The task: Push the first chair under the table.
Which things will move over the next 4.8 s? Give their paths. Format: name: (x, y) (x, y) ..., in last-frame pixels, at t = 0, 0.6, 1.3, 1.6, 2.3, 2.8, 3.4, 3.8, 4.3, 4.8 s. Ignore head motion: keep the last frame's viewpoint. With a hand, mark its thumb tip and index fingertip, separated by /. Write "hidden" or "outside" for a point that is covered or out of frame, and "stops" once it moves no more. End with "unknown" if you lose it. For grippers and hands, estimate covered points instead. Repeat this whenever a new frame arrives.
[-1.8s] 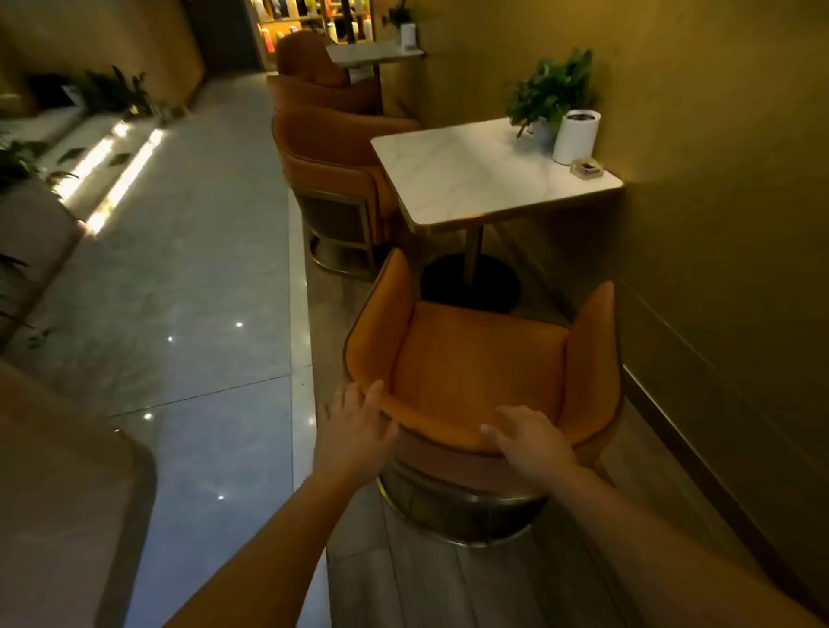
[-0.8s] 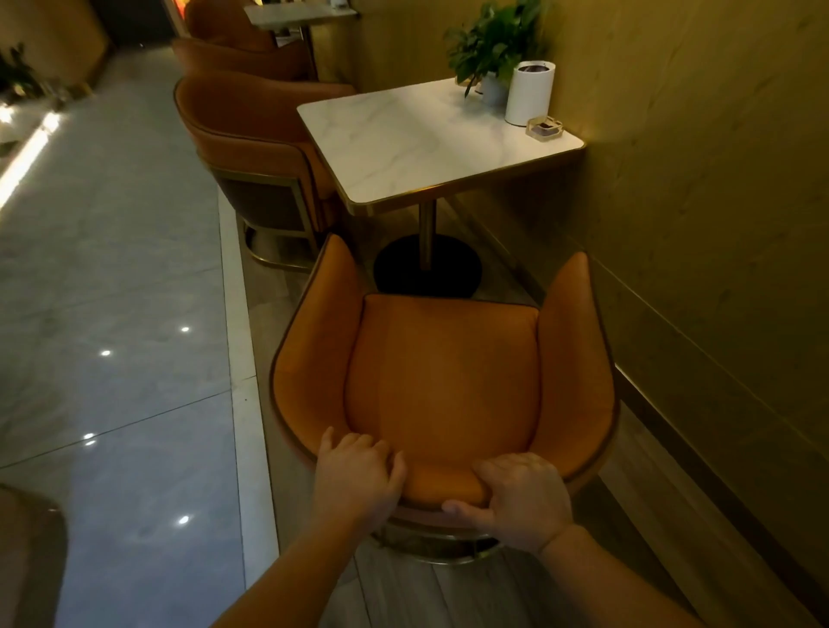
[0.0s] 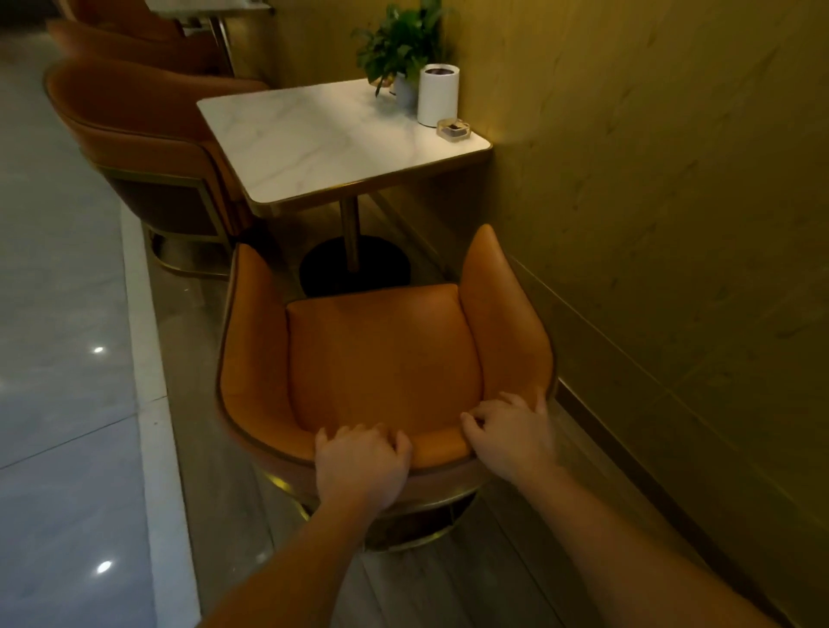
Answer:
orange leather armchair: (386, 382) (392, 368) (396, 343) (405, 334) (415, 316) (421, 321) (425, 310) (426, 310) (431, 319) (442, 304)
left hand: (400, 426)/(385, 449) (441, 420)/(414, 423) (498, 368)/(487, 351) (503, 345)/(494, 329) (525, 305)/(513, 287) (480, 311)/(454, 313) (505, 294)/(476, 303) (507, 286)/(478, 298) (508, 284)/(479, 296) (390, 243)/(383, 236)
right hand: (460, 408)/(461, 419) (480, 385)/(479, 394) (509, 326)/(507, 332) (513, 313)/(511, 327) (530, 274)/(529, 286) (514, 279)/(521, 301) (527, 266)/(535, 279) (529, 262)/(534, 273) (517, 264)/(521, 273) (435, 228)/(445, 231)

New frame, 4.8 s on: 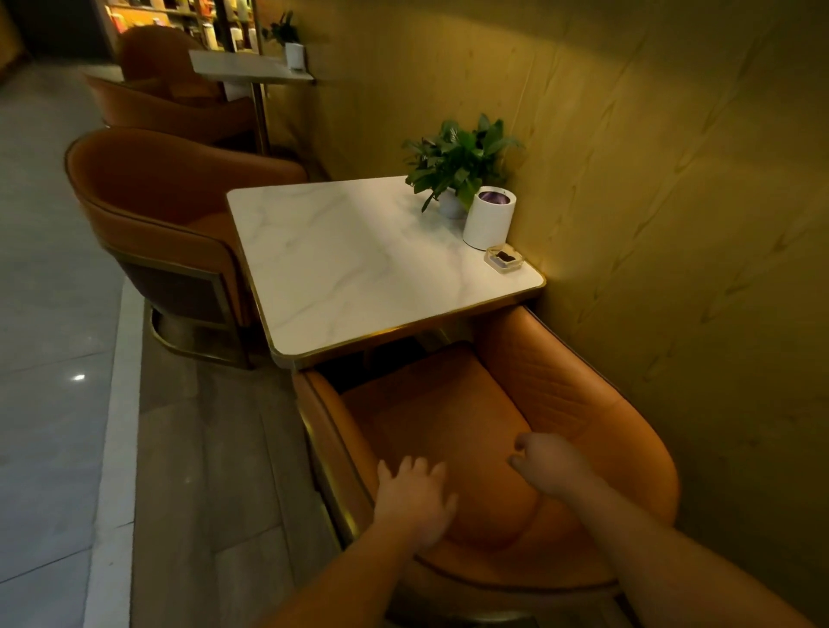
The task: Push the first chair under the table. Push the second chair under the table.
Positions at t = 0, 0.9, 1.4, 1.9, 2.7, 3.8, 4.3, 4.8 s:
orange leather armchair: (171, 236) (171, 236) (171, 236) (171, 236) (171, 236) (172, 189) (168, 175) (186, 158)
left hand: (456, 486)/(442, 456) (174, 331)/(166, 306) (16, 246)/(19, 235) outside (61, 133)/(79, 131) (102, 138)/(110, 153) (123, 139)/(132, 151) (160, 135)/(169, 148)
right hand: (510, 454)/(518, 448) (236, 317)/(247, 318) (88, 247)/(105, 253) (50, 179)/(58, 185) (77, 153)/(87, 167) (94, 156)/(86, 163) (110, 150)/(102, 160) (148, 146)/(141, 159)

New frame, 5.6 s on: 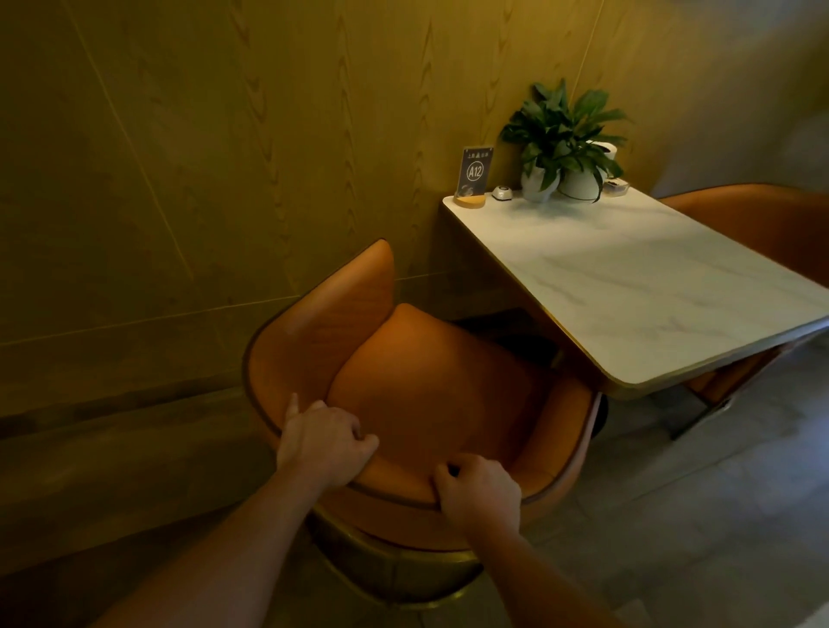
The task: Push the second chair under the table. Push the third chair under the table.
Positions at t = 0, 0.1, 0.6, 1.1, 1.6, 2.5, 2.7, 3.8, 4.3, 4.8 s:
orange leather armchair: (421, 414) (417, 405) (406, 366) (409, 352) (371, 307) (371, 307) (371, 307) hidden hidden hidden
left hand: (377, 426)/(355, 449) (372, 411)/(351, 432) (357, 368)/(340, 384) (354, 363)/(337, 376) (289, 396)/(284, 374) outside outside unknown
right hand: (438, 459)/(447, 488) (430, 443)/(441, 471) (405, 399)/(413, 426) (399, 397)/(406, 417) (394, 390)/(397, 392) outside/(10, 418) outside unknown

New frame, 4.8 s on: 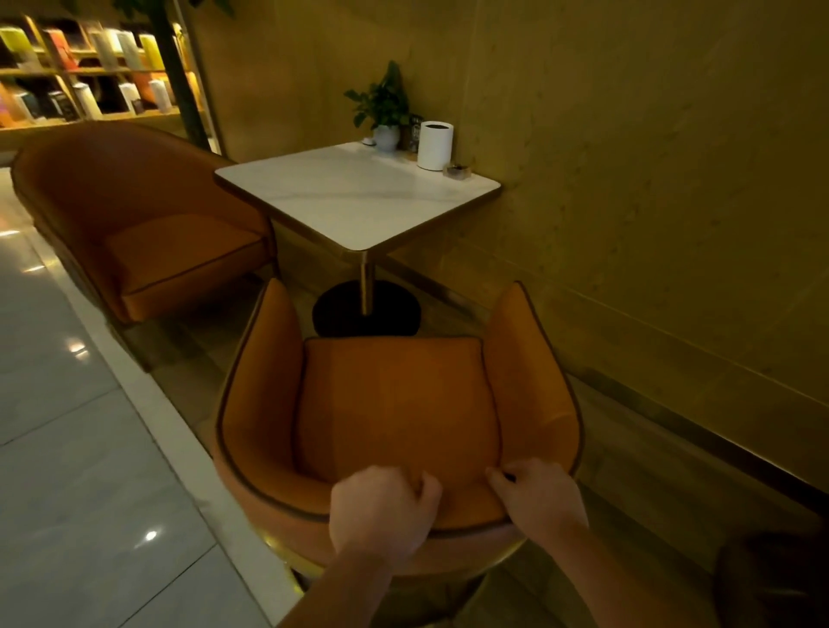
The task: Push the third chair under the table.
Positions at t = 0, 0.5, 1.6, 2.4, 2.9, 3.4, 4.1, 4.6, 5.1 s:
orange leather armchair: (399, 434) (437, 399) (451, 341) (447, 343) (455, 342) stops
left hand: (433, 464)/(401, 513) (472, 392)/(441, 429) (576, 301)/(556, 329) (578, 288)/(561, 312) (571, 281)/(551, 296) (573, 265)/(533, 249) (366, 239)/(319, 216) (179, 223)/(136, 205) (36, 186)/(1, 179)
right hand: (489, 464)/(505, 498) (518, 403)/(531, 436) (576, 303)/(578, 311) (577, 291)/(577, 297) (583, 274)/(584, 286) (602, 239)/(586, 227) (441, 220)/(433, 205) (277, 206)/(281, 196) (141, 175)/(147, 172)

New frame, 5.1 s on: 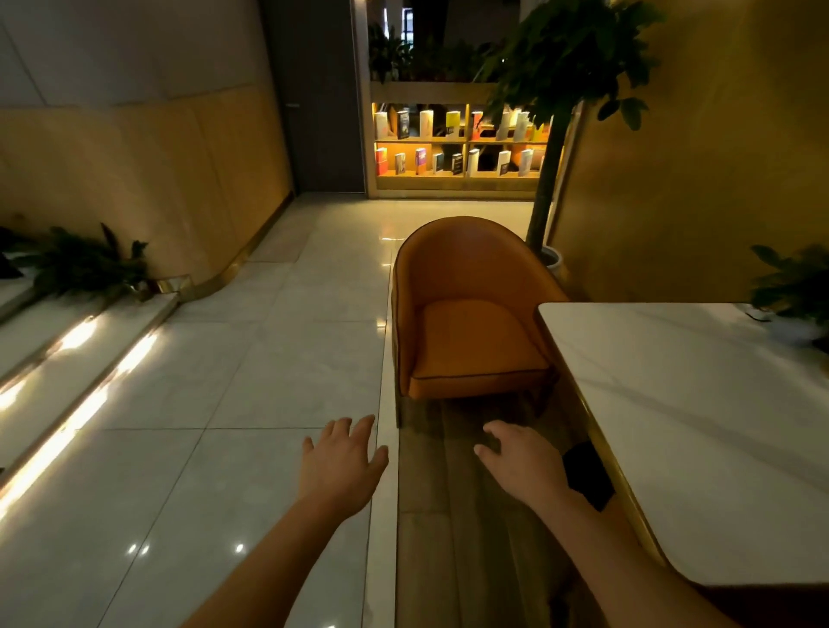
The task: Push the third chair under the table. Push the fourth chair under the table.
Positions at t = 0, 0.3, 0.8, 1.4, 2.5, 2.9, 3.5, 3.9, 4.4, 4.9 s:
orange leather armchair: (473, 317) (473, 317) (473, 317) (473, 317) (459, 308) (459, 309) (477, 308) (496, 308) (522, 308) (551, 309)
left hand: (382, 432)/(366, 401) (347, 362)/(337, 340) (313, 285)/(311, 274) (359, 232)/(362, 227) (416, 247)/(426, 250) (412, 248)/(419, 253) (430, 254)/(429, 256) (452, 253)/(450, 254) (481, 252)/(476, 253) (512, 252)/(506, 254)
right hand: (471, 435)/(478, 414) (415, 362)/(425, 353) (367, 291)/(373, 294) (389, 244)/(396, 250) (411, 271)/(409, 281) (412, 275)/(409, 283) (433, 277)/(426, 282) (460, 276)/(453, 285) (490, 276)/(484, 284) (523, 277)/(514, 284)

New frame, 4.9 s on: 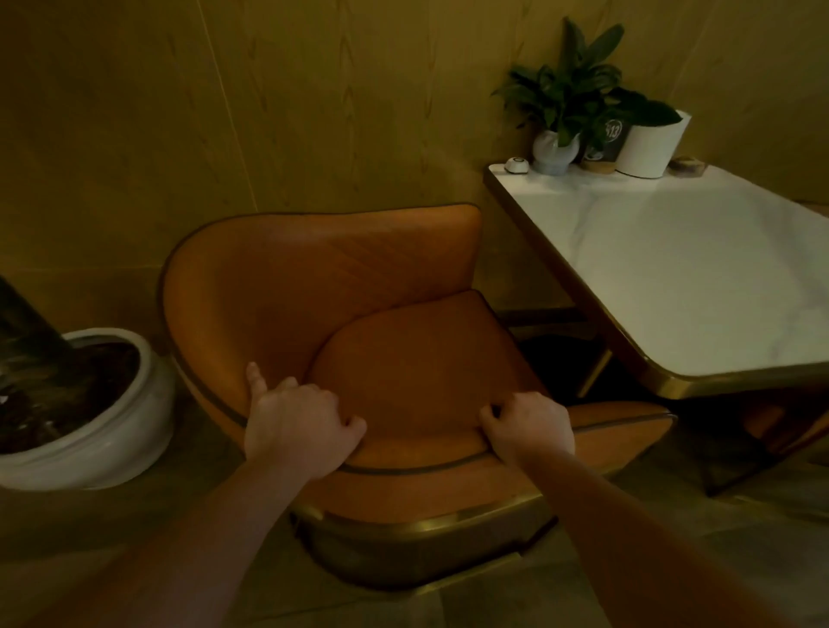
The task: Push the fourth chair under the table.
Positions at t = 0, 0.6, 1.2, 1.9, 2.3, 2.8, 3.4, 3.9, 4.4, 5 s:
orange leather armchair: (389, 382) (392, 359) (392, 358) (390, 345) (390, 345) (390, 345) (390, 345) (390, 345) (390, 345) (372, 345)
left hand: (364, 406)/(322, 430) (370, 349)/(338, 372) (369, 347)/(339, 370) (288, 324)/(289, 265) (142, 236)/(175, 182) (184, 194)/(206, 158) (294, 156)/(308, 138) (314, 163)/(337, 148) (297, 218)/(319, 211) (269, 233)/(275, 249)
right hand: (483, 398)/(499, 430) (478, 350)/(490, 374) (475, 350)/(483, 371) (418, 300)/(440, 286) (305, 226)/(369, 206) (326, 180)/(382, 172) (379, 166)/(415, 167) (364, 163)/(402, 169) (355, 272)/(379, 284) (293, 300)/(302, 331)

